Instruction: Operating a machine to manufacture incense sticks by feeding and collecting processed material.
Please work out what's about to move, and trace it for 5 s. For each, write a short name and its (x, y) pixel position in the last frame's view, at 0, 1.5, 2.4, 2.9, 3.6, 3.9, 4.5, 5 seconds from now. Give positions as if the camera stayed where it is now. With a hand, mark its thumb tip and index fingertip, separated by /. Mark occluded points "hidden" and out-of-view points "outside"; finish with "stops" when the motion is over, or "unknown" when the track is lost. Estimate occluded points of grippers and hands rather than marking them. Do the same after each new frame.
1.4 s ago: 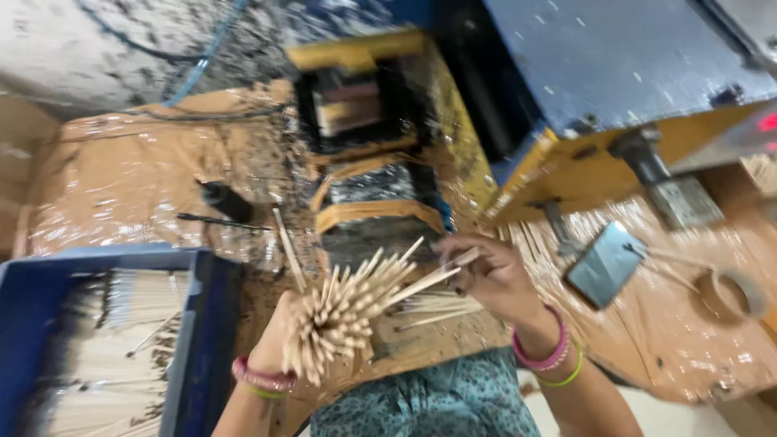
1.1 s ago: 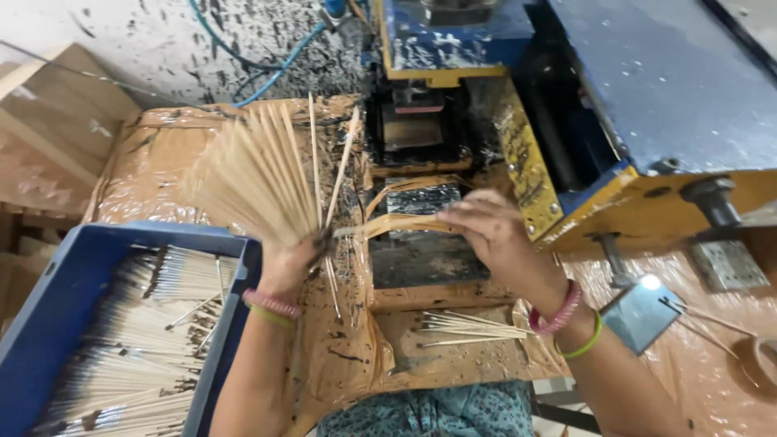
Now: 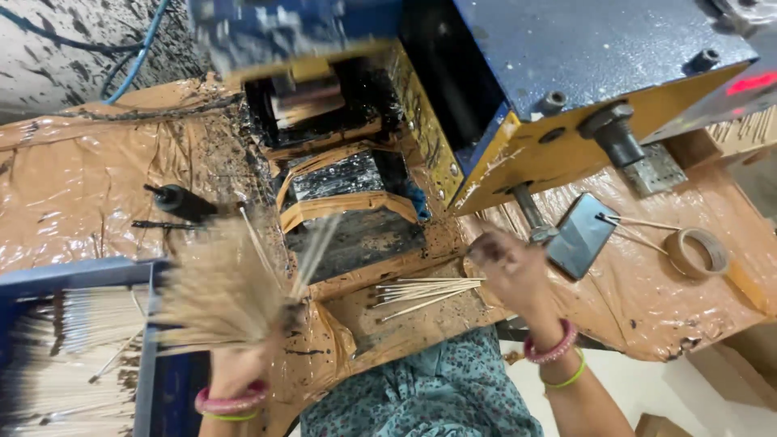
bundle of wooden sticks: (221, 291) (176, 338) (217, 144) (125, 314) (182, 154) (196, 165) (116, 345) (179, 176)
thin wooden stick: hidden hidden hidden (175, 238) (315, 188) (327, 194) hidden hidden
thin wooden stick: hidden hidden hidden hidden hidden hidden (215, 261) (327, 210)
left hand: (285, 320)/(270, 289) (242, 287)/(235, 272) (279, 200)/(281, 183) (220, 308)/(215, 292) (252, 210)/(247, 193) (262, 213)/(264, 203) (217, 328)/(223, 316) (257, 229)/(256, 215)
right hand: (478, 246)/(475, 225) (493, 243)/(499, 224) (414, 189)/(397, 170) (480, 226)/(477, 203) (387, 188)/(360, 168) (396, 197)/(374, 177) (486, 233)/(486, 209) (402, 204)/(377, 193)

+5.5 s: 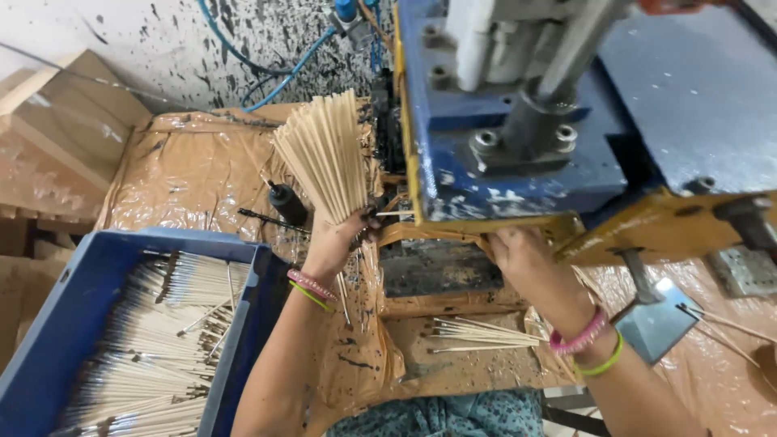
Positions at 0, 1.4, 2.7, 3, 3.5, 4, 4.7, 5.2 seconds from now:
bundle of wooden sticks: (328, 160) (323, 151) (305, 148) (330, 158) (257, 227) (342, 193) (330, 153) (370, 273)
thin wooden stick: hidden hidden (412, 197) (428, 205) hidden hidden hidden hidden
thin wooden stick: hidden hidden hidden hidden hidden (440, 254) (418, 207) hidden
left hand: (364, 214)/(366, 203) (366, 206)/(367, 193) (355, 204)/(354, 191) (369, 211)/(371, 202) (317, 264)/(314, 248) (366, 251)/(369, 215) (364, 213)/(367, 201) (366, 312)/(370, 289)
right hand: (493, 233)/(486, 220) (491, 223)/(472, 197) (487, 211)/(458, 197) (500, 225)/(489, 206) (568, 269)/(565, 249) (500, 260)/(486, 246) (485, 218)/(471, 199) (537, 300)/(534, 270)

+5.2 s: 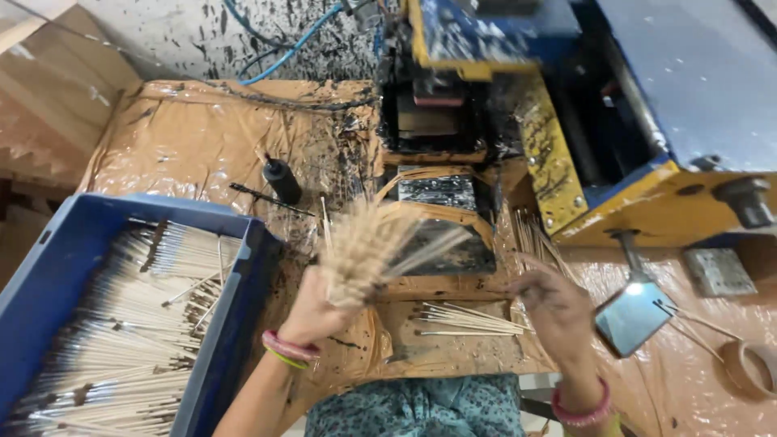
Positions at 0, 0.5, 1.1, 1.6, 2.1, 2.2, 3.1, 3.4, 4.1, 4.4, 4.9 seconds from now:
bundle of wooden sticks: (364, 252) (320, 129) (321, 135) (413, 289) (324, 125) (326, 124) (393, 272) (291, 128) (336, 125) (239, 207) (318, 146)
thin wooden stick: (427, 252) (418, 188) (432, 186) hidden hidden hidden hidden hidden hidden hidden hidden
thin wooden stick: hidden hidden hidden (472, 287) (420, 187) (423, 187) hidden hidden hidden hidden hidden
thin wooden stick: hidden hidden hidden hidden hidden hidden (460, 274) (402, 197) (417, 186) hidden hidden
thin wooden stick: hidden hidden hidden hidden hidden hidden hidden hidden hidden (325, 182) (412, 213)
left hand: (358, 291)/(363, 268) (359, 192)/(361, 176) (358, 197)/(357, 179) (380, 317)/(396, 278) (358, 187)/(362, 171) (363, 188)/(367, 173) (363, 306)/(371, 276) (335, 203)/(335, 175) (360, 186)/(360, 177) (300, 253)/(301, 232) (352, 212)/(354, 187)
right hand: (527, 288)/(526, 259) (493, 197)/(466, 185) (512, 213)/(507, 200) (503, 295)/(498, 274) (489, 206)/(470, 181) (492, 207)/(474, 182) (508, 284)/(507, 251) (469, 211)/(454, 195) (494, 203)/(482, 193) (559, 266)/(562, 242) (485, 225)/(471, 210)

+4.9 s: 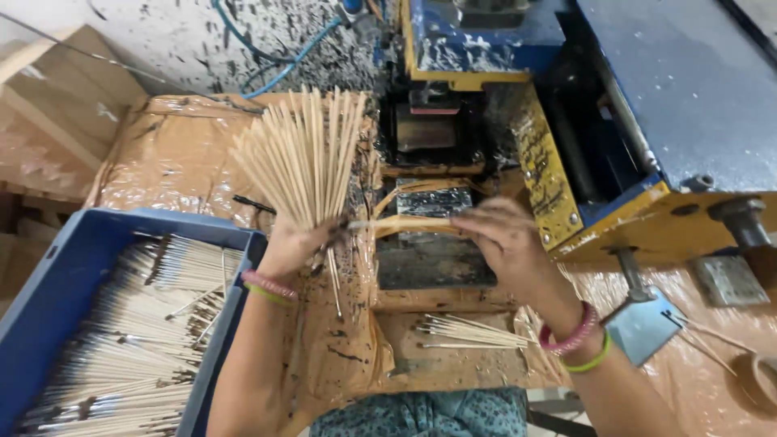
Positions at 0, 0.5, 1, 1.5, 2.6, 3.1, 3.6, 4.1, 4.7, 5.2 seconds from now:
bundle of wooden sticks: (301, 160) (312, 145) (241, 206) (320, 183) (234, 256) (270, 158) (317, 140) (225, 243) (305, 134) (318, 139)
thin wooden stick: (401, 223) (383, 204) hidden hidden hidden hidden hidden hidden hidden hidden
thin wooden stick: hidden hidden (294, 177) (428, 242) hidden hidden hidden hidden hidden hidden
thin wooden stick: hidden hidden hidden hidden (313, 226) (384, 213) (385, 197) hidden hidden hidden
thin wooden stick: hidden hidden hidden hidden hidden hidden hidden (309, 209) (394, 197) (386, 198)
left hand: (340, 225)/(341, 200) (347, 205)/(352, 195) (302, 252)/(299, 239) (345, 247)/(353, 229) (305, 284)/(307, 273) (321, 216)/(320, 195) (350, 194)/(354, 179) (296, 268)/(300, 256) (335, 197)/(338, 178) (352, 196)/(355, 186)
right hand: (475, 232)/(459, 217) (476, 224)/(465, 214) (574, 270)/(578, 252) (485, 250)/(483, 234) (578, 294)/(576, 265) (452, 223)/(435, 210) (475, 218)/(466, 200) (562, 270)/(562, 252) (464, 207)/(444, 191) (478, 213)/(471, 207)

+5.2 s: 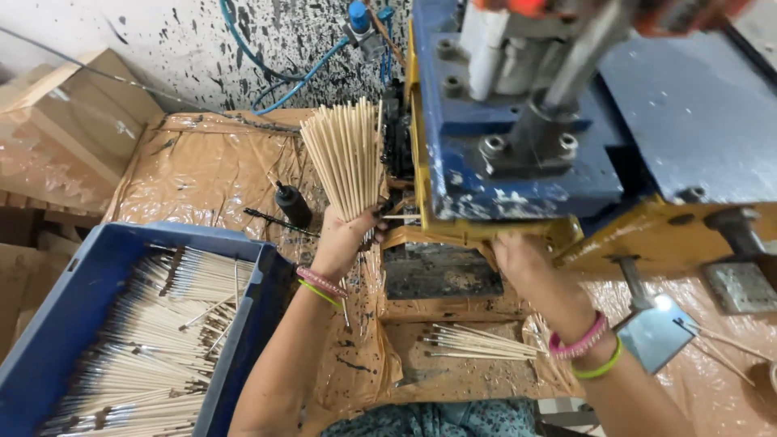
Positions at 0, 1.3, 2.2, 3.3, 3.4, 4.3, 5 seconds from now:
bundle of wooden sticks: (345, 158) (345, 150) (427, 287) (290, 201) (261, 256) (333, 152) (328, 270)
thin wooden stick: hidden hidden (475, 302) (484, 233) hidden hidden hidden
thin wooden stick: hidden hidden hidden hidden (328, 225) (425, 207) hidden
left hand: (374, 215)/(378, 204) (371, 212)/(375, 193) (387, 332)/(397, 316) (332, 246)/(328, 233) (320, 281)/(317, 269) (369, 207)/(371, 195) (353, 297)/(349, 278)
right hand: (497, 237)/(490, 230) (492, 234)/(475, 207) (505, 306)/(499, 287) (551, 269)/(550, 255) (592, 304)/(592, 283) (491, 229)/(470, 204) (551, 306)/(551, 285)

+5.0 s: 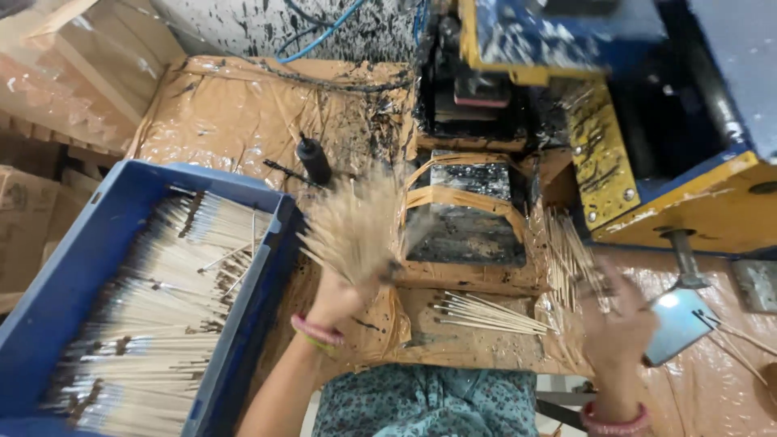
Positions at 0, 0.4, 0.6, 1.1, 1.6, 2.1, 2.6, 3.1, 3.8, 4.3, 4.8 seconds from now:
bundle of wooden sticks: (354, 228) (330, 124) (349, 102) (360, 113) (310, 225) (358, 109) (363, 118) (290, 266) (347, 90) (342, 134) (212, 143)
thin wooden stick: (415, 233) (436, 190) (448, 167) (451, 172) hidden hidden hidden hidden hidden hidden hidden
thin wooden stick: hidden hidden hidden hidden (408, 217) (453, 177) (433, 171) hidden hidden hidden hidden
thin wooden stick: hidden hidden hidden hidden hidden hidden hidden hidden (442, 154) (444, 191) hidden
left hand: (378, 258)/(376, 238) (368, 184)/(373, 169) (385, 165)/(388, 146) (391, 172)/(396, 160) (353, 260)/(355, 244) (392, 175)/(394, 155) (388, 182)/(392, 169) (329, 292)/(333, 278) (381, 150)/(386, 146) (385, 180)/(384, 170) (264, 173)/(275, 166)
right hand: (584, 285)/(586, 263) (509, 201)/(494, 186) (529, 189)/(502, 164) (532, 210)/(524, 197) (561, 275)/(567, 245) (524, 204)/(502, 182) (513, 184)/(505, 163) (574, 294)/(577, 270) (509, 170)/(494, 155) (524, 219)/(494, 191) (394, 187)/(396, 180)

